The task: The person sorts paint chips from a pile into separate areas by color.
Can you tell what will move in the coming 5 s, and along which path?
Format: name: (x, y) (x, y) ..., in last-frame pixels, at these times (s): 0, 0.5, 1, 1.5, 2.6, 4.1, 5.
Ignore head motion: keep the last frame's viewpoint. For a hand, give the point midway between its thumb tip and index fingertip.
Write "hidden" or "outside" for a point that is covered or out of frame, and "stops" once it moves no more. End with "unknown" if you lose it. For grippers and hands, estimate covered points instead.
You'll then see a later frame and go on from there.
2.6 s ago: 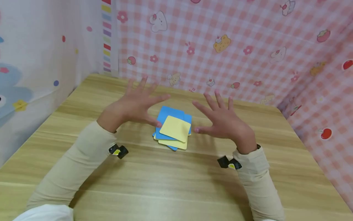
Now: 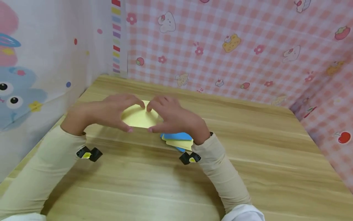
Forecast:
yellow paint chip: (141, 115) (142, 133) stops
blue paint chip: (176, 135) (176, 135) (176, 135) (176, 135) (177, 125) (223, 144) (217, 148)
left hand: (140, 120) (142, 135) (150, 123) (169, 112) (173, 117) (216, 145) (180, 117)
right hand: (149, 120) (148, 138) (155, 122) (178, 105) (184, 116) (228, 137) (210, 118)

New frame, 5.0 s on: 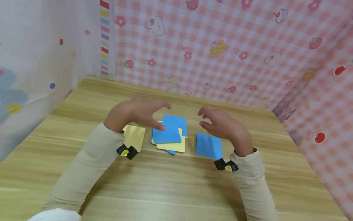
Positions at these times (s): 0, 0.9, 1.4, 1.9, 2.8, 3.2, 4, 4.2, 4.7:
blue paint chip: (167, 133) (162, 131) (164, 131) (168, 119) (218, 140) (203, 148) stops
yellow paint chip: (173, 146) (173, 146) (173, 146) (173, 146) (173, 146) (173, 146) (173, 146) (173, 146) (168, 135)
left hand: (169, 119) (160, 131) (163, 131) (168, 120) (211, 139) (207, 137) (163, 120) (155, 125) (159, 131)
right hand: (198, 120) (177, 136) (172, 132) (176, 123) (218, 145) (216, 143) (186, 130) (183, 134) (183, 132)

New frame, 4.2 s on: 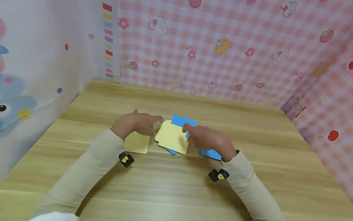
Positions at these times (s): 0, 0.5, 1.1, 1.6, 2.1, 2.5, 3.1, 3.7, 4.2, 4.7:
yellow paint chip: (174, 138) (173, 139) (173, 138) (173, 135) (170, 120) (149, 113) (124, 128) (131, 137) stops
blue paint chip: (183, 123) (183, 123) (183, 123) (183, 123) (183, 123) (183, 123) (183, 123) (183, 123) (183, 123) (176, 125)
left hand: (160, 126) (165, 133) (165, 132) (168, 128) (162, 113) (145, 110) (128, 125) (132, 123) (166, 114) (167, 117)
right hand: (189, 135) (188, 133) (187, 132) (189, 130) (186, 117) (168, 110) (145, 129) (151, 122) (193, 108) (190, 114)

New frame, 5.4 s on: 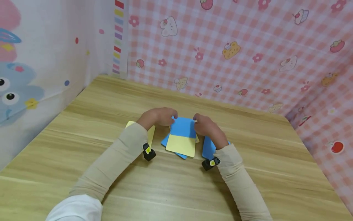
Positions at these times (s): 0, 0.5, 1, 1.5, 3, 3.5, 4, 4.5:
blue paint chip: (183, 128) (187, 112) (210, 110) (228, 140) (227, 152) stops
left hand: (175, 119) (179, 111) (199, 109) (214, 138) (176, 126) (176, 131) stops
right hand: (193, 120) (193, 113) (216, 113) (230, 139) (197, 132) (194, 134) (191, 135) (190, 135)

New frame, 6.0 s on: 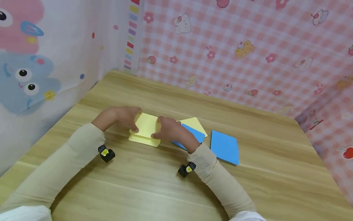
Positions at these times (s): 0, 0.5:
left hand: (141, 122) (145, 115)
right hand: (155, 128) (163, 118)

